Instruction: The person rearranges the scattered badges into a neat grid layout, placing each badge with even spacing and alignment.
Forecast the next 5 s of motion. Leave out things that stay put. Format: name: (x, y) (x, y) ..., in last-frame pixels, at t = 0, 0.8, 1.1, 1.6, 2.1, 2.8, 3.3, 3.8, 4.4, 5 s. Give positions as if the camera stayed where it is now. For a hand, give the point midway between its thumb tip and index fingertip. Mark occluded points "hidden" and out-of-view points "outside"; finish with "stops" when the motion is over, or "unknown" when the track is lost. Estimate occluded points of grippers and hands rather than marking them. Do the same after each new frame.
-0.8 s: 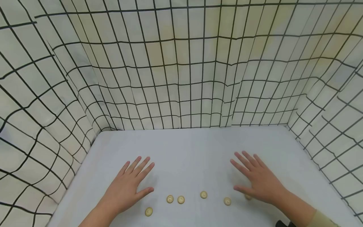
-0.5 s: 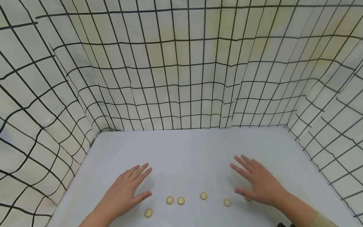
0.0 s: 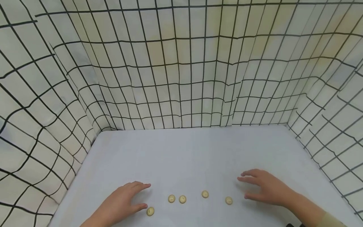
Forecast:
round cream badge: (249, 196) (249, 195) (249, 195) (249, 195) (240, 185) (214, 162) (198, 150) (190, 145) stops
left hand: (143, 195) (145, 211) stops
right hand: (233, 187) (240, 194) (240, 194) (239, 193) (231, 184) (206, 163) (191, 151) (183, 146) (184, 145) (191, 153)

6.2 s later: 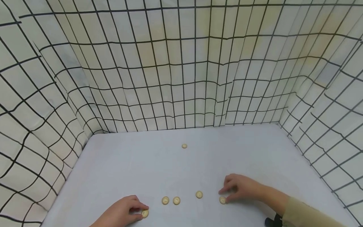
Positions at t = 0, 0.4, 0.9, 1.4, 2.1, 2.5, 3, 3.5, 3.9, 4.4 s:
round cream badge: (222, 200) (223, 200) (223, 199) (224, 189) (216, 168) (210, 157) (203, 147) (199, 144) stops
right hand: (214, 196) (214, 198) (215, 199) (216, 189) (209, 168) (202, 158) (196, 147) (192, 145) stops

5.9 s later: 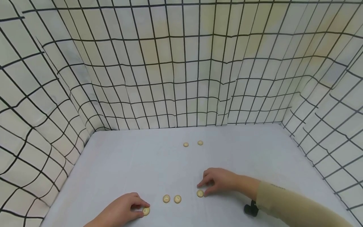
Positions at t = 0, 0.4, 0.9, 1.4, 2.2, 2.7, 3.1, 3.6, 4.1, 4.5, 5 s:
round cream badge: (200, 194) (200, 194) (200, 194) (201, 186) (215, 161) (218, 148) (219, 142) stops
right hand: (194, 190) (193, 193) (192, 193) (195, 187) (208, 162) (211, 148) (211, 143) (211, 142) (212, 142) (209, 146) (198, 159)

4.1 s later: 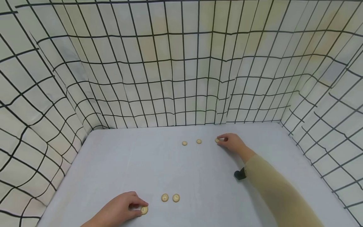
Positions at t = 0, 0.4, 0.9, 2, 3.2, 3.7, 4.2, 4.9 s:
round cream badge: (176, 198) (176, 198) (176, 198) (176, 198) (178, 196) (186, 184) (203, 168) (219, 150)
right hand: (210, 141) (207, 145) (197, 158) (172, 194) (171, 195) (179, 183) (195, 168) (212, 150)

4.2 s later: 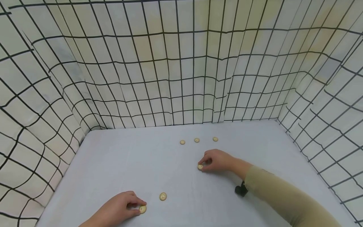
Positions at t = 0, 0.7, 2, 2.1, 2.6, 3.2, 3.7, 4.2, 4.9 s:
round cream badge: (200, 166) (217, 148) hidden hidden (218, 147) stops
round cream badge: (163, 196) (163, 196) (163, 196) (163, 196) (163, 196) (163, 196) (163, 197) (164, 194) (177, 175)
right hand: (193, 167) (210, 149) (201, 154) (198, 155) (178, 171) (158, 193) (156, 196) (157, 195) (170, 176)

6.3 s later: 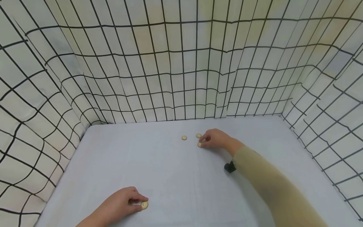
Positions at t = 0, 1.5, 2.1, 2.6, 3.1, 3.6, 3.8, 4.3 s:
round cream badge: (145, 205) (145, 205) (145, 205) (144, 205) (145, 205) (147, 201) (150, 194) (165, 171)
left hand: (140, 204) (140, 205) (139, 205) (139, 206) (140, 206) (143, 202) (145, 195) (159, 172)
right hand: (193, 144) (206, 141) (214, 144) stops

